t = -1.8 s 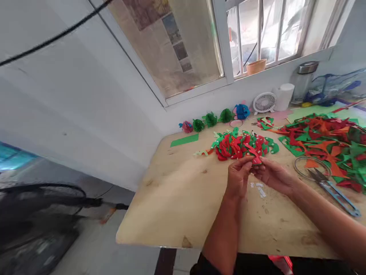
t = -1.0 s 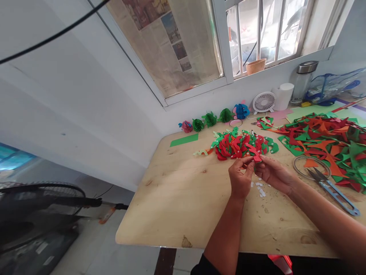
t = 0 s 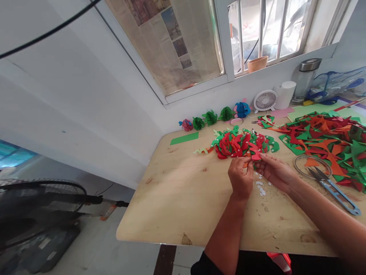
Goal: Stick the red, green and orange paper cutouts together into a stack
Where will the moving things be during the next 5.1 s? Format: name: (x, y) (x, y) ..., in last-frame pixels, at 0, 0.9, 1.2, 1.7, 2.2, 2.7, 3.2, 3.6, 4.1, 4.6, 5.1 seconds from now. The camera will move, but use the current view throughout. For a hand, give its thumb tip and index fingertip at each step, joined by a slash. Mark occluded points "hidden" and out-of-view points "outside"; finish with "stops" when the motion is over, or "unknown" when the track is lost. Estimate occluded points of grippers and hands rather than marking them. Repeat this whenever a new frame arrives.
left hand: (251, 162)/(254, 159) (252, 162)/(255, 159) (253, 162)/(254, 159) (253, 163)/(255, 161) (251, 165)/(254, 163) (249, 159)/(250, 161) (246, 161)/(249, 162) (250, 161)/(250, 162) (250, 158)/(254, 166) (254, 163)/(254, 157) (250, 158)/(253, 158)

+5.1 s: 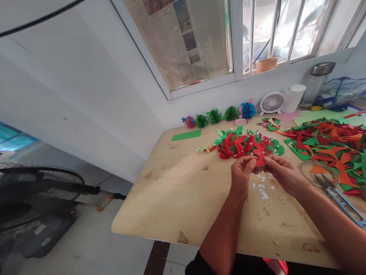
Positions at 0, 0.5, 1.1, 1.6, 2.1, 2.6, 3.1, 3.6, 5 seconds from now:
stack of red and green paper cutouts: (260, 159) (259, 159) (260, 157) (261, 158) (262, 157) (266, 156) (267, 157) (265, 158) (267, 160)
red paper cutout: hidden hidden hidden hidden hidden hidden hidden (235, 154) (253, 161)
left hand: (256, 160)/(258, 160) (255, 160)/(256, 159) (264, 167)/(260, 159) (262, 167)/(260, 159) (256, 167)/(256, 159) (238, 159)/(235, 155) (239, 162)/(234, 152) (241, 158)/(236, 151) (253, 164)/(253, 163)
right hand: (264, 159)/(264, 166) (264, 159)/(262, 165) (267, 158)/(265, 162) (264, 160)/(264, 164) (264, 159)/(265, 165) (267, 157)/(268, 166) (268, 157)/(268, 165) (267, 158)/(265, 163) (272, 158)/(270, 158)

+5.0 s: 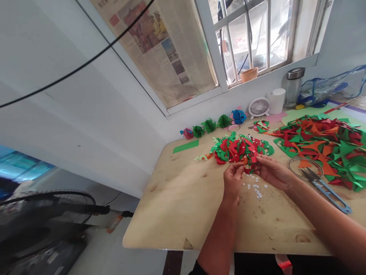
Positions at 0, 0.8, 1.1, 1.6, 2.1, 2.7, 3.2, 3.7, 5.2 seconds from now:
stack of red and green paper cutouts: (253, 160) (254, 158) (250, 161) (245, 163) (244, 166) stops
left hand: (242, 166)/(243, 164) (248, 167)/(245, 161) (238, 162)/(237, 162) (237, 162)/(235, 163) stops
right hand: (256, 158)/(256, 158) (257, 156)/(257, 156) (253, 159)/(254, 161) (247, 164)/(254, 170) (245, 167)/(252, 173) (246, 168)/(249, 174) stops

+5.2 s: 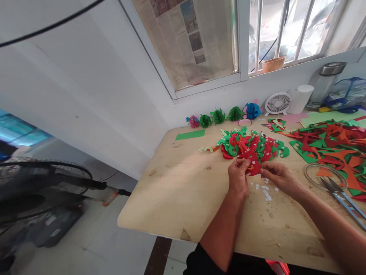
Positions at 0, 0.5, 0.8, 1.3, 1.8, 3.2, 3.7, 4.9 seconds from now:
stack of red and green paper cutouts: (256, 167) (256, 167) (256, 166) (260, 166) (267, 167) (262, 169) (258, 167) (256, 168)
red paper cutout: (253, 164) (254, 164) (254, 163) (258, 163) (265, 162) (260, 165) (256, 163) (255, 164)
left hand: (251, 160)/(248, 163) (251, 160)/(247, 163) (251, 159)/(247, 162) (253, 160)/(248, 157) (261, 162)/(256, 152) (254, 161)/(253, 157) (251, 160)/(249, 157) (251, 161)/(249, 159)
right hand: (258, 171)/(261, 177) (259, 171)/(262, 177) (259, 170)/(261, 176) (262, 168)/(263, 174) (270, 169)/(265, 170) (264, 170)/(262, 174) (261, 171)/(260, 176) (259, 171)/(263, 179)

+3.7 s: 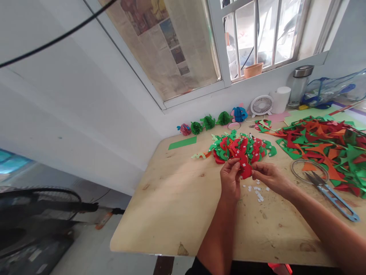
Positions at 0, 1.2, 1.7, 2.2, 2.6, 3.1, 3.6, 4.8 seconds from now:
red paper cutout: (245, 166) (244, 166) (244, 166) (246, 168) (250, 170) stops
left hand: (239, 163)/(238, 160) (240, 164)/(238, 161) (239, 163)/(237, 162) (243, 165)/(242, 163) (246, 167)/(246, 163) (248, 167)/(246, 161) (246, 166)/(245, 162) (246, 165)/(245, 164)
right hand: (249, 172)/(250, 178) (249, 173)/(253, 180) (249, 171)/(247, 173) (249, 169)/(249, 172) (249, 167)/(252, 174) (252, 165)/(252, 169) (252, 166)/(252, 168) (251, 167)/(253, 172)

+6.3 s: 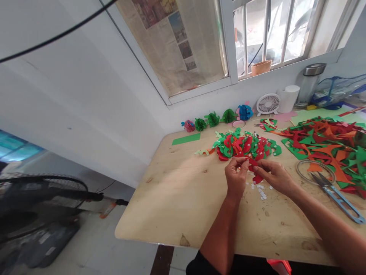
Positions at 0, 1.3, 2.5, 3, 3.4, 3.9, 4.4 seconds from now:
left hand: (248, 162)/(248, 160) (247, 161)/(241, 158) (243, 159)/(241, 159) (243, 158)/(245, 159) (252, 164)/(252, 166) (261, 169)/(258, 163) (258, 168)/(254, 161)
right hand: (252, 167)/(261, 176) (251, 172)/(261, 179) (250, 172)/(258, 179) (252, 168)/(259, 177) (254, 166)/(259, 174) (259, 163)/(259, 169) (259, 163)/(257, 167)

